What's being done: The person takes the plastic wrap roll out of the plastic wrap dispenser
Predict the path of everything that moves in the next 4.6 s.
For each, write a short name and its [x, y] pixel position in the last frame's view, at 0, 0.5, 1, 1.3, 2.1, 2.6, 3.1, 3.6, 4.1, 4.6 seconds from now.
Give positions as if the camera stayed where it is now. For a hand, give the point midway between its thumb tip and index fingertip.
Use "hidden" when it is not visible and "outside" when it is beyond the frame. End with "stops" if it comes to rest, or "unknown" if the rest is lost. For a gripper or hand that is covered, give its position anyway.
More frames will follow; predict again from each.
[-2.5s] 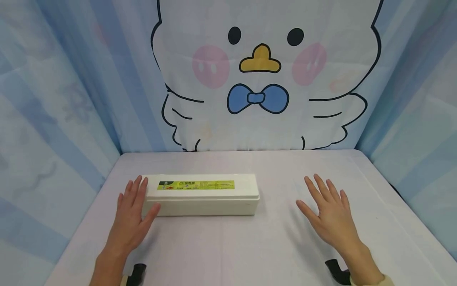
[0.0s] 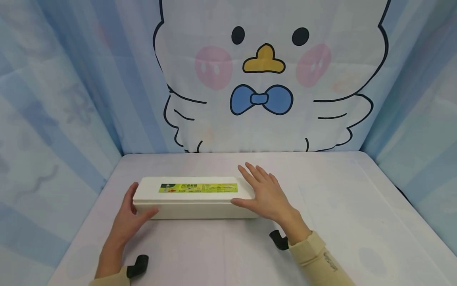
white dispenser lid with green label: [199, 189] [199, 189] [199, 189] [198, 189] [213, 177] [231, 174] [250, 170] [263, 168] [273, 172] [279, 173]
right hand: [237, 183] [229, 189] [229, 190] [230, 189] [247, 182] [262, 183] [280, 180] [292, 180] [300, 184] [306, 186]

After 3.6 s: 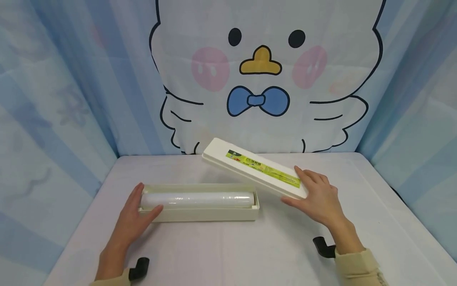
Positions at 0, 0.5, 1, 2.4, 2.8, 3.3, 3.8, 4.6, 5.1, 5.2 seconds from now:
white dispenser lid with green label: [260, 169] [270, 173] [275, 174] [299, 183] [304, 187] [311, 189] [316, 192] [316, 196] [313, 201] [312, 202]
right hand: [289, 181] [297, 185] [303, 187] [324, 197] [329, 200] [336, 204] [340, 207] [338, 214] [334, 223] [333, 224]

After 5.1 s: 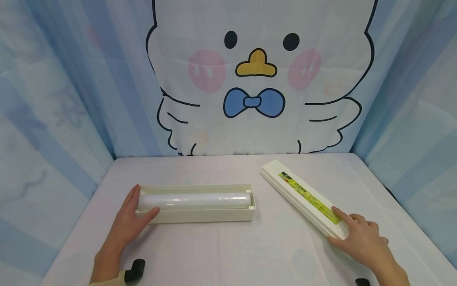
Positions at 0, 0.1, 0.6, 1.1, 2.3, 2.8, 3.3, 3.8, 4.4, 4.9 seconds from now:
right hand: [329, 222] [328, 224] [325, 230] [324, 224] [305, 205] [298, 201] [287, 196] [278, 194] [272, 192] [268, 191]

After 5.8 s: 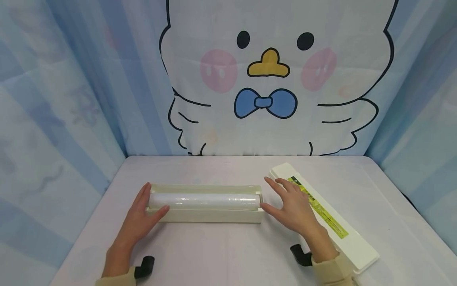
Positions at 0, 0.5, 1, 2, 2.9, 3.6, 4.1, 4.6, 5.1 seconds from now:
right hand: [264, 191] [251, 190] [243, 191] [238, 200] [237, 194] [225, 197] [227, 199] [227, 200] [230, 198]

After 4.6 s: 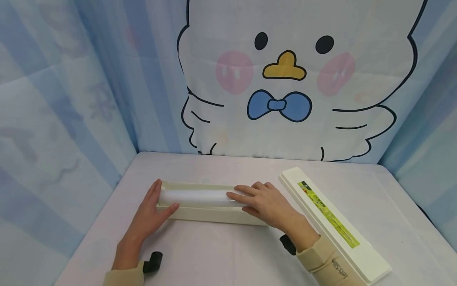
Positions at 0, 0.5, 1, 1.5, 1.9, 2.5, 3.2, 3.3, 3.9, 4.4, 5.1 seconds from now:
plastic wrap roll: [215, 198] [216, 196] [217, 196] [219, 194] [223, 193] [228, 191] [235, 189] [236, 188] [240, 187] [246, 186] [258, 187]
right hand: [237, 202] [240, 200] [244, 200] [248, 200] [252, 199] [257, 198] [263, 199] [264, 198] [269, 199] [275, 200] [285, 202]

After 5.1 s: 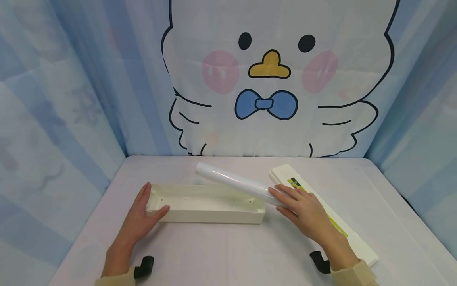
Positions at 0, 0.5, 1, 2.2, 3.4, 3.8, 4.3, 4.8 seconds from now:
plastic wrap roll: [247, 186] [254, 186] [259, 185] [276, 186] [292, 195] [294, 198] [294, 200] [294, 208]
right hand: [274, 199] [281, 200] [286, 199] [302, 202] [316, 212] [318, 214] [315, 218] [313, 229]

